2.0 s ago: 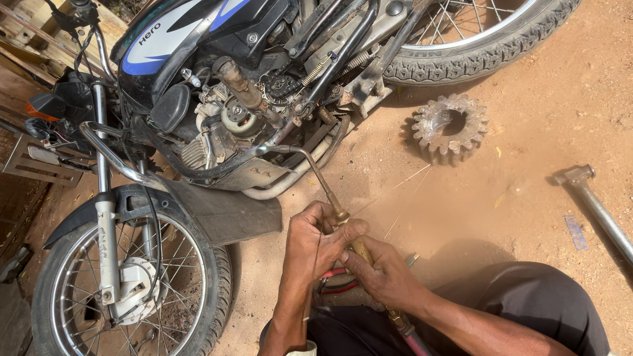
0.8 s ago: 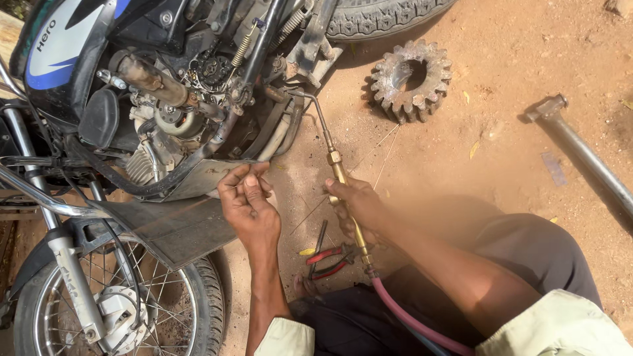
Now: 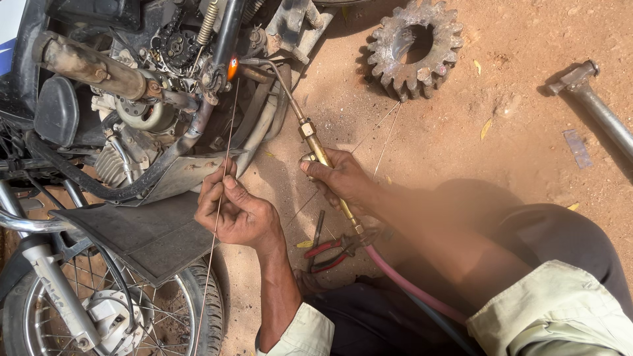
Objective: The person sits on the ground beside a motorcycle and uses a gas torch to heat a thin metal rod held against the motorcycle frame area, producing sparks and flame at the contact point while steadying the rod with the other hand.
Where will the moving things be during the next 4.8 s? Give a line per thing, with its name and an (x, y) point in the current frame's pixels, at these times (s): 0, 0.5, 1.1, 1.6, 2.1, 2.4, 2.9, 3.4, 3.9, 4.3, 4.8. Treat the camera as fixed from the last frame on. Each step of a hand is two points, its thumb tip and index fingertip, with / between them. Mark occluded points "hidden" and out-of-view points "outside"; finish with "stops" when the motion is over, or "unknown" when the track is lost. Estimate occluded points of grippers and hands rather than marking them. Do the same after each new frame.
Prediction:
thin metal filler rod: (220, 206) (234, 194) stops
left hand: (230, 178)/(221, 186) (240, 171)/(235, 177) stops

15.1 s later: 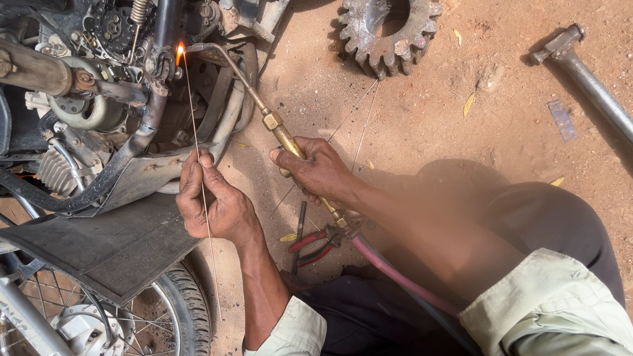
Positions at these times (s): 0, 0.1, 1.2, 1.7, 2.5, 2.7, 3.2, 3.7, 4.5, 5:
brass gas welding torch: (277, 127) (277, 126) (276, 127) (276, 128) (275, 128) (275, 129) (279, 131) (286, 122) (290, 109) (286, 112)
thin metal filler rod: (203, 186) (203, 186) (203, 187) (201, 188) (203, 186) (205, 187) (203, 204) (228, 185) (230, 176) (229, 178)
left hand: (206, 163)/(203, 167) (206, 162)/(203, 166) (206, 160)/(204, 165) (203, 161)/(201, 166) (207, 159)/(203, 166) (208, 161)/(204, 168) (207, 167)/(195, 186) (229, 168)/(221, 179) (231, 169)/(226, 176) (229, 171)/(226, 176)
right hand: (273, 153)/(286, 169) (273, 153)/(286, 169) (271, 153)/(283, 169) (273, 154)/(276, 163) (271, 154)/(278, 165) (271, 156)/(273, 159) (277, 156)/(283, 169) (284, 144)/(292, 155) (290, 134)/(293, 150) (286, 137)/(289, 154)

